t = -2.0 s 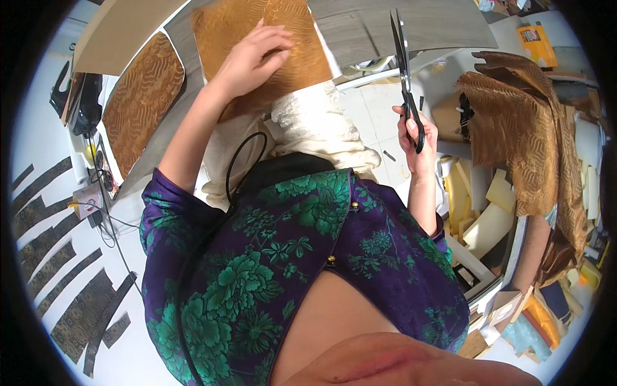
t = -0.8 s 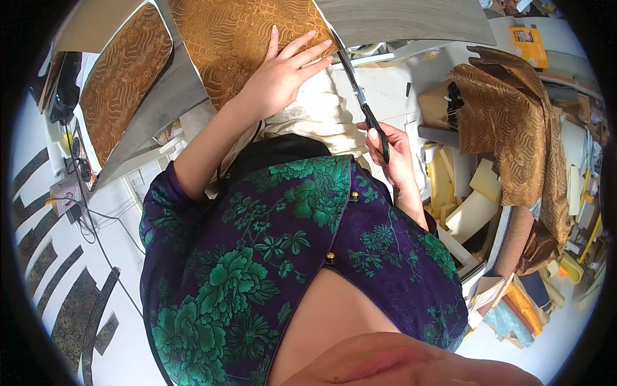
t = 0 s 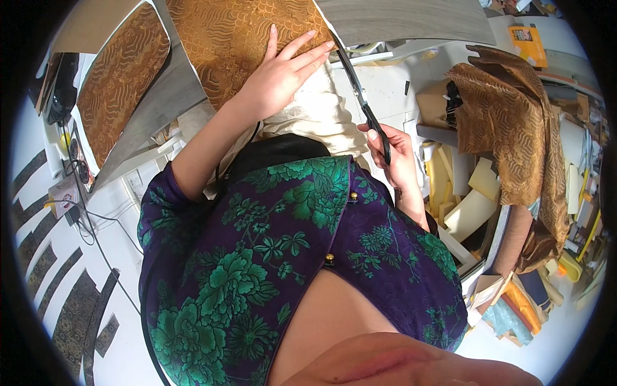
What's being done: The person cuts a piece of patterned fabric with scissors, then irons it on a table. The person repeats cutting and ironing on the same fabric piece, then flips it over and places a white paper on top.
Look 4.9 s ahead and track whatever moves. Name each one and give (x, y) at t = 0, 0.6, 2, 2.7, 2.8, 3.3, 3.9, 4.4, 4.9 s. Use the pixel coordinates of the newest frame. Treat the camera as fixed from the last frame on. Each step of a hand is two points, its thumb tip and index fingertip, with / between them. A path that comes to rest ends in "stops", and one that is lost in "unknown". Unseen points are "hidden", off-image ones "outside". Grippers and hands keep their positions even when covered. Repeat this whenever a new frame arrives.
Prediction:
golden-brown patterned fabric piece: (247, 34) (254, 35) (275, 41) (288, 48) (289, 48) (293, 56) (296, 63) (290, 55) outside
black-handled scissors: (362, 99) (362, 93) (366, 86) (372, 73) (373, 72) (377, 68) (377, 66) (385, 54) (422, 60)
left hand: (287, 74)/(328, 54) (293, 81)/(337, 61) (316, 98)/(354, 82) (339, 124)/(362, 102) (341, 125)/(364, 102) (343, 134)/(369, 114) (347, 150)/(374, 131) (335, 140)/(362, 124) (372, 12)/outside
right hand: (368, 133)/(358, 128) (368, 122)/(357, 123) (363, 110)/(362, 124) (374, 90)/(369, 110) (375, 89)/(370, 111) (378, 82)/(370, 102) (377, 78)/(367, 94) (386, 78)/(372, 84) (414, 93)/(402, 83)

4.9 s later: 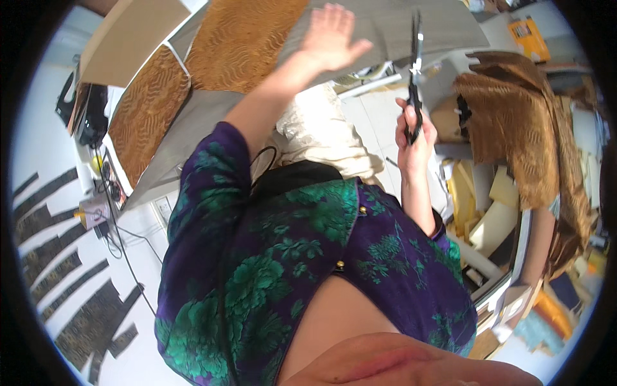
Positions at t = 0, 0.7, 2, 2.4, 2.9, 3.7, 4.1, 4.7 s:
golden-brown patterned fabric piece: (243, 39) (287, 55) (279, 61) (281, 64) (281, 64) (283, 64) (287, 67) (296, 73)
black-handled scissors: (415, 77) (422, 91) (383, 111) (375, 99) (374, 99) (368, 92) (368, 90) (368, 85)
left hand: (365, 38)/(354, 15) (311, 52)/(301, 23) (326, 96)/(357, 84) (329, 98)/(357, 90) (329, 99)/(357, 90) (326, 101)/(360, 93) (329, 109)/(363, 102) (334, 125)/(370, 108)
right hand: (410, 110)/(400, 102) (412, 123)/(407, 113) (395, 138)/(385, 139) (387, 123)/(377, 128) (384, 125)/(375, 128) (375, 116)/(371, 125) (375, 109)/(369, 122) (377, 104)/(374, 122)

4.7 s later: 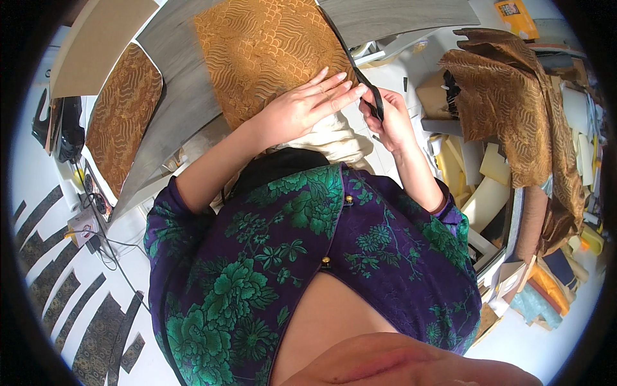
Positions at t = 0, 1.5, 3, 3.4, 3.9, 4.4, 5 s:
golden-brown patterned fabric piece: (273, 58) (291, 73) (240, 51) (213, 19) (209, 26) (209, 26) (209, 32)
black-handled scissors: (353, 66) (356, 57) (405, 25) outside outside stops
black and copper cordless iron: (46, 122) (46, 122) (46, 122) (46, 122) (60, 113) (102, 73) (254, 10)
left hand: (317, 110)/(356, 91) (344, 151)/(374, 141) (239, 46)/(236, 23) (191, 24)/(162, 30) (47, 113)/(44, 128) unknown
right hand: (363, 85)/(360, 104) (356, 68)/(351, 86) (402, 61)/(419, 51) outside outside unknown

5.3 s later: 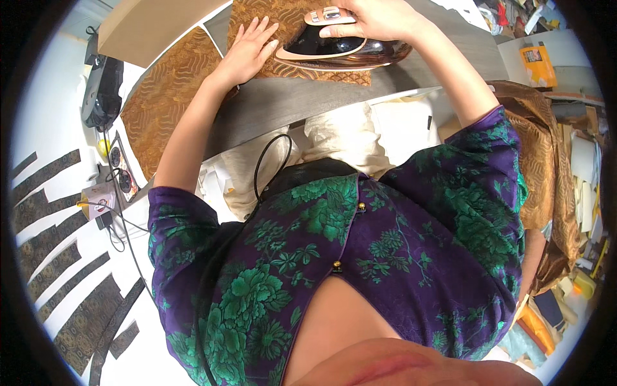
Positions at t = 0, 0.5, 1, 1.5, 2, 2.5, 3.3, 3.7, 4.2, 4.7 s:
golden-brown patterned fabric piece: (289, 39) (300, 40) (310, 42) (294, 52) (288, 56) (331, 44) (331, 44) (331, 44) (299, 53) (302, 45)
black and copper cordless iron: (342, 43) (346, 58) (374, 44) (340, 61) (305, 70) (305, 70) (286, 70) (277, 74) (301, 45) (273, 15)
right hand: (325, 33)/(351, 16) (338, 54)/(361, 32) (373, 33)/(381, 16) (337, 56)/(356, 31) (301, 66)/(320, 38) (311, 70)/(325, 38) (268, 23)/(274, 20) (251, 26)/(258, 22) (310, 31)/(305, 10) (268, 9)/outside

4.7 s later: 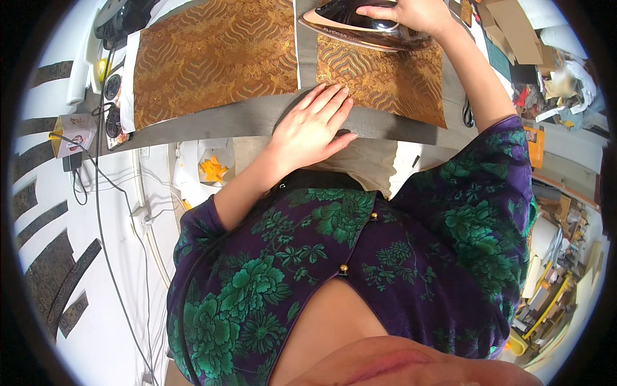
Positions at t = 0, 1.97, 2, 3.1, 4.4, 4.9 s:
golden-brown patterned fabric piece: (380, 66) (425, 73) (425, 73) (391, 71) hidden (396, 76)
black and copper cordless iron: (366, 21) (357, 75) (356, 78) (405, 29) (422, 41) (425, 64)
left hand: (351, 134)/(349, 100) (316, 107)/(321, 103) (315, 106)/(318, 101) (359, 102)/(354, 70) unknown
right hand: (363, 12)/outside (352, 25)/(356, 26) (352, 27)/(357, 26) (406, 6)/(429, 4) (428, 20)/(447, 15) (430, 49)/(450, 39)

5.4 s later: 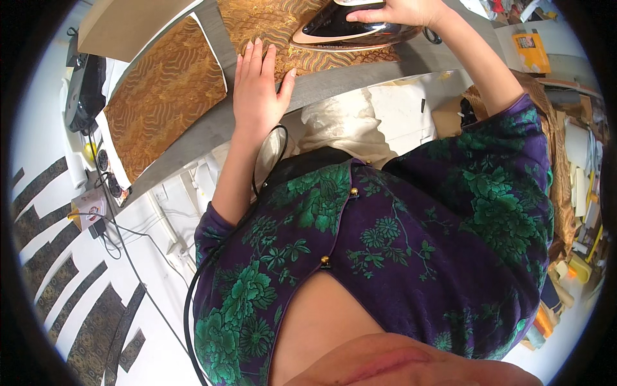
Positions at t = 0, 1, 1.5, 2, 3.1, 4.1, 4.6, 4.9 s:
black and copper cordless iron: (355, 27) (368, 45) (351, 16) outside (398, 11) (380, 20) (376, 27) (369, 41)
right hand: (354, 19)/outside (373, 42)/(397, 19) (351, 7)/outside outside outside outside outside (366, 0)/(373, 8)

